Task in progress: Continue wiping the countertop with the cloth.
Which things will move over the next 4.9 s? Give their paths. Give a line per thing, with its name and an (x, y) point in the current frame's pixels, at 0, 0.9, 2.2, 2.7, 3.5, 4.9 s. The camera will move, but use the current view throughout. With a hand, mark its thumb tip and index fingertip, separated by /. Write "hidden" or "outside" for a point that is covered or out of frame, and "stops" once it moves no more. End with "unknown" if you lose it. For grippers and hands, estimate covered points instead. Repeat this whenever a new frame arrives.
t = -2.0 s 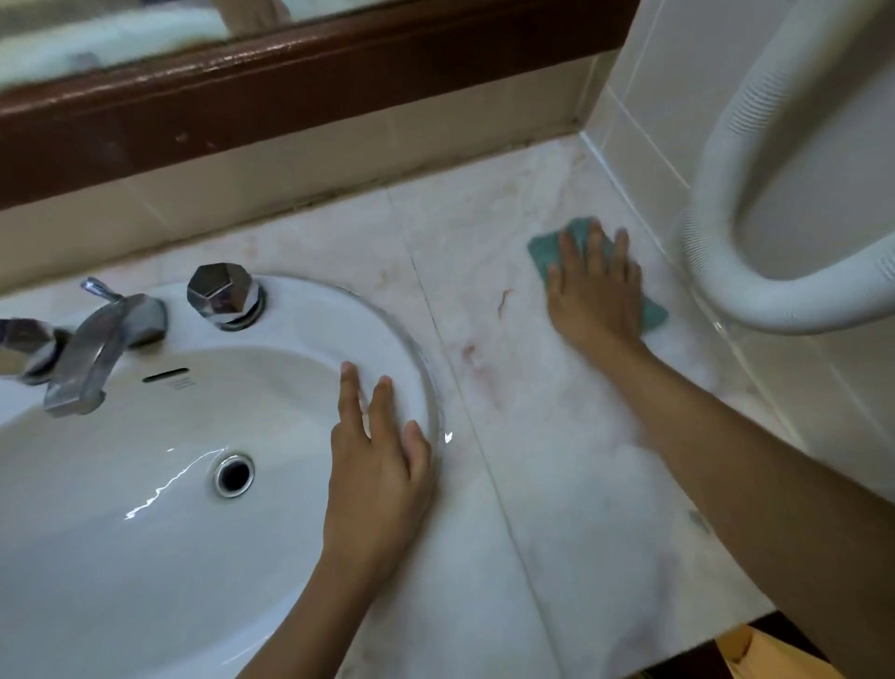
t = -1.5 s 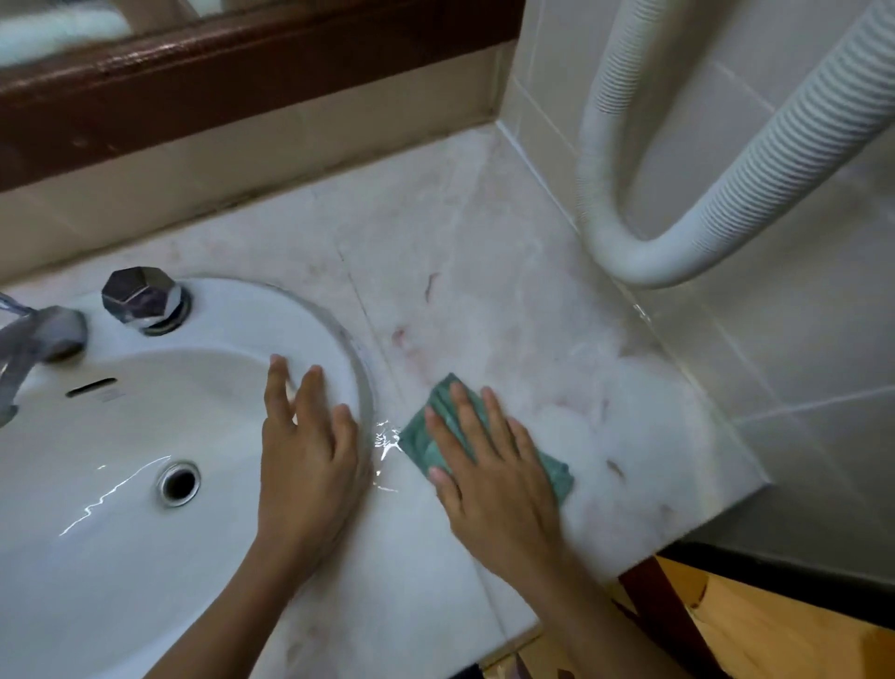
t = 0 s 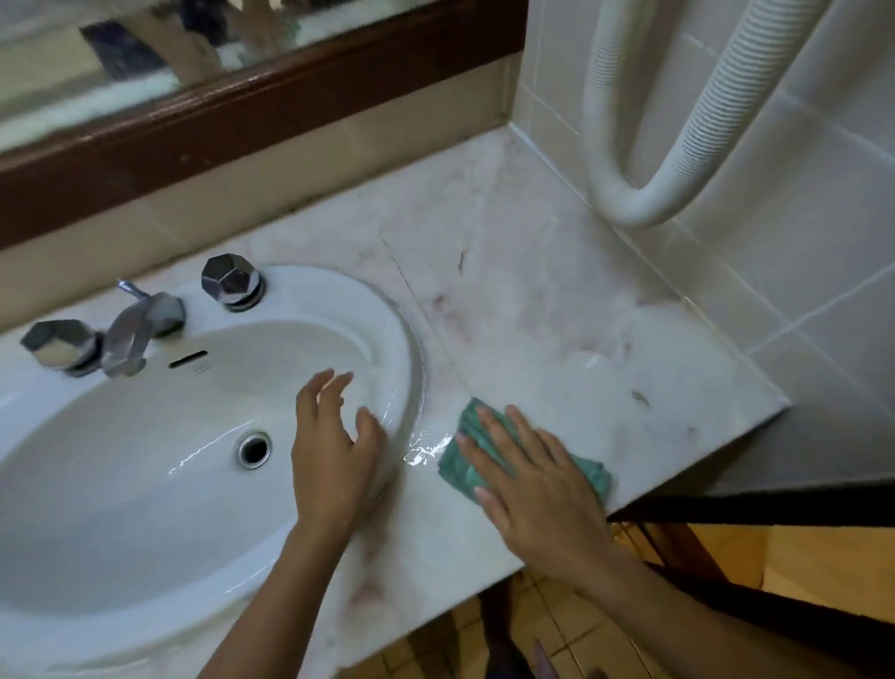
green cleaning cloth: (517, 463) (561, 505) (360, 608) outside outside outside
left hand: (361, 411)/(351, 372) (264, 619)/(268, 530) outside outside outside outside
right hand: (481, 488)/(469, 430) (534, 513)/(549, 450) (304, 638)/(341, 554) outside/(153, 673) outside outside

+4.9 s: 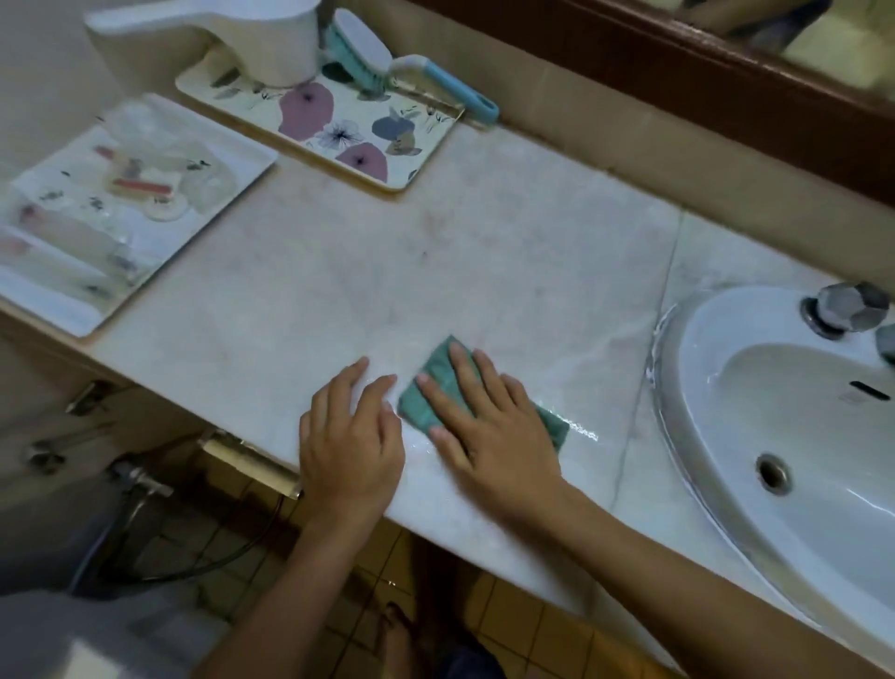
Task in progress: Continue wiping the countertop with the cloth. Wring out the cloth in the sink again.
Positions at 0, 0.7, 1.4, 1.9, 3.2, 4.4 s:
green cleaning cloth: (475, 407) (410, 402) (380, 325) (560, 332) (677, 597) outside
left hand: (382, 407)/(383, 380) (314, 402)/(303, 372) (268, 344)/(276, 316) (269, 351)/(281, 323) (533, 494)/(528, 455) outside
right hand: (435, 427)/(425, 375) (368, 431)/(349, 380) (336, 325)/(345, 283) (527, 330)/(529, 290) (638, 618)/(630, 547) outside

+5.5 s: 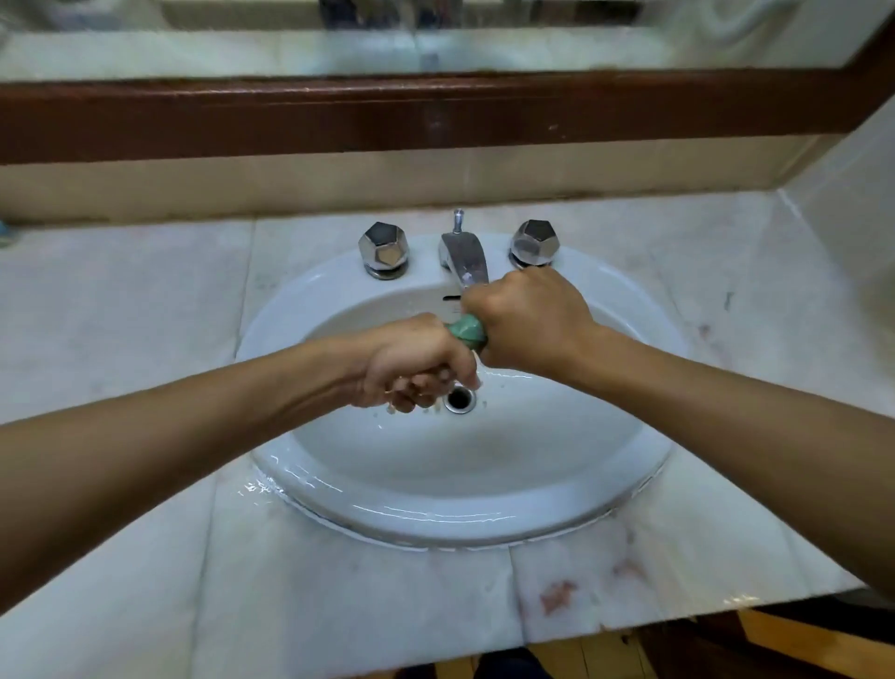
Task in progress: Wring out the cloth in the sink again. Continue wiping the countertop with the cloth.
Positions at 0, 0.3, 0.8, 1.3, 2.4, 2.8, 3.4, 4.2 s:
green cleaning cloth: (468, 333) (451, 336) (492, 333) (465, 345) (565, 464) (826, 428) (798, 415) (724, 343)
left hand: (473, 384)/(442, 371) (440, 360)/(423, 349) (435, 322)/(420, 311) (457, 390)/(432, 368) (482, 403)/(478, 400) (589, 451)/(605, 424) (705, 397)/(685, 357) (694, 364)/(656, 332)
right hand: (504, 354)/(498, 332) (461, 343)/(464, 337) (480, 393)/(490, 379) (486, 343)/(472, 298) (571, 452)/(523, 439) (848, 462)/(821, 416) (763, 408)/(751, 374) (692, 344)/(680, 308)

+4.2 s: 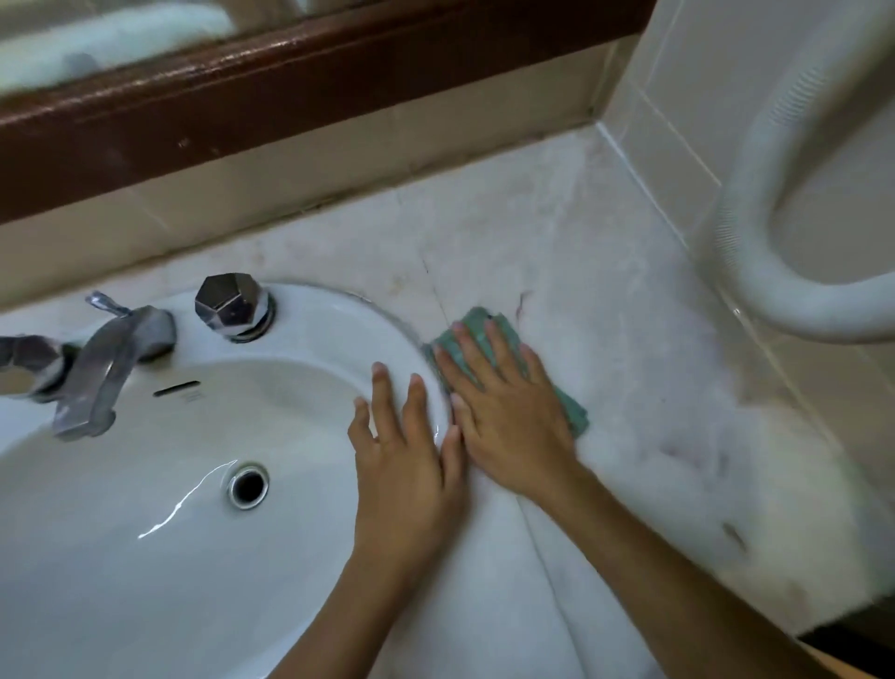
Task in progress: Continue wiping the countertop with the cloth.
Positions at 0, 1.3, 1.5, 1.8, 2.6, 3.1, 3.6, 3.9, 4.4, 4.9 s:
green cleaning cloth: (503, 378) (601, 557) (742, 436) (564, 591) (575, 512) outside outside outside outside outside
left hand: (449, 428)/(413, 384) (457, 435)/(418, 380) (455, 428)/(415, 380) (460, 437)/(415, 382) outside/(270, 618) outside outside outside outside outside
right hand: (460, 391)/(446, 340) (543, 563)/(534, 495) (697, 411)/(711, 364) (504, 617)/(495, 544) (526, 504)/(535, 440) outside/(369, 661) outside outside outside outside

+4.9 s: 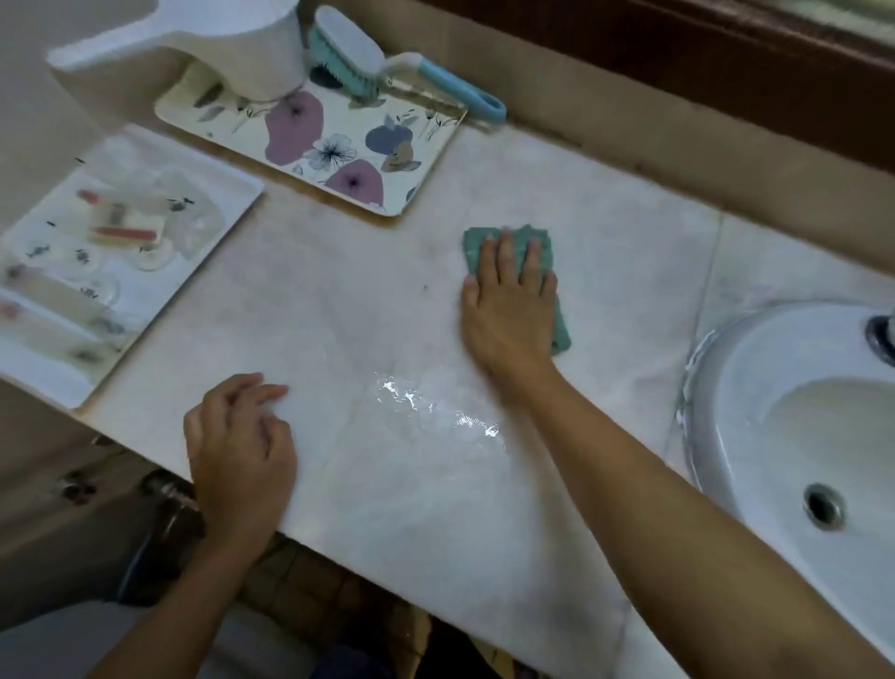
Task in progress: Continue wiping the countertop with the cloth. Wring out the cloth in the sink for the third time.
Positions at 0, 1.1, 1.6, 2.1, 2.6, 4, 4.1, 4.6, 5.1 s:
green cleaning cloth: (515, 287) (452, 347) (394, 493) (554, 530) (611, 268) outside outside outside outside
left hand: (264, 424)/(279, 394) (223, 406)/(232, 375) (225, 407)/(237, 382) (418, 375)/(446, 366) (474, 342)/(476, 313) outside outside outside outside
right hand: (473, 279)/(495, 238) (423, 360)/(417, 305) (355, 522)/(357, 448) (512, 535)/(541, 467) (581, 274)/(586, 234) outside outside outside outside

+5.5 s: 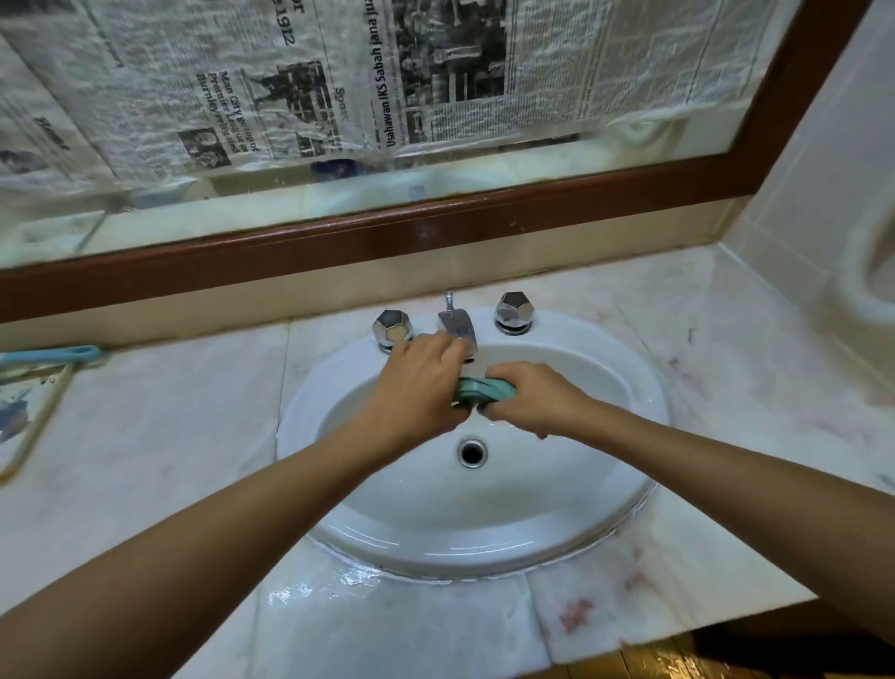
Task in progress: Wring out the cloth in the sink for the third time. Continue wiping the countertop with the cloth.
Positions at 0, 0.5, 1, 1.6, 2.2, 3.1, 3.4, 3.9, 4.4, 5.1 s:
green cleaning cloth: (481, 392) (483, 391) (465, 400) (479, 451) (657, 491) (700, 402) (801, 396) (663, 337) (762, 352) (767, 421)
left hand: (460, 396)/(460, 357) (458, 389)/(456, 385) (467, 435)/(455, 422) (474, 467)/(460, 454) (603, 442)/(618, 422) (673, 416)/(646, 387) (672, 418)/(646, 389) (670, 408)/(648, 391) (665, 412)/(652, 390) (655, 413)/(648, 392)
right hand: (482, 409)/(482, 402) (490, 422)/(503, 408) (496, 430)/(491, 397) (473, 478)/(497, 457) (668, 479)/(626, 476) (690, 419)/(685, 397) (782, 404)/(778, 385) (655, 353)/(646, 327) (737, 357)/(745, 332) (739, 430)/(749, 398)

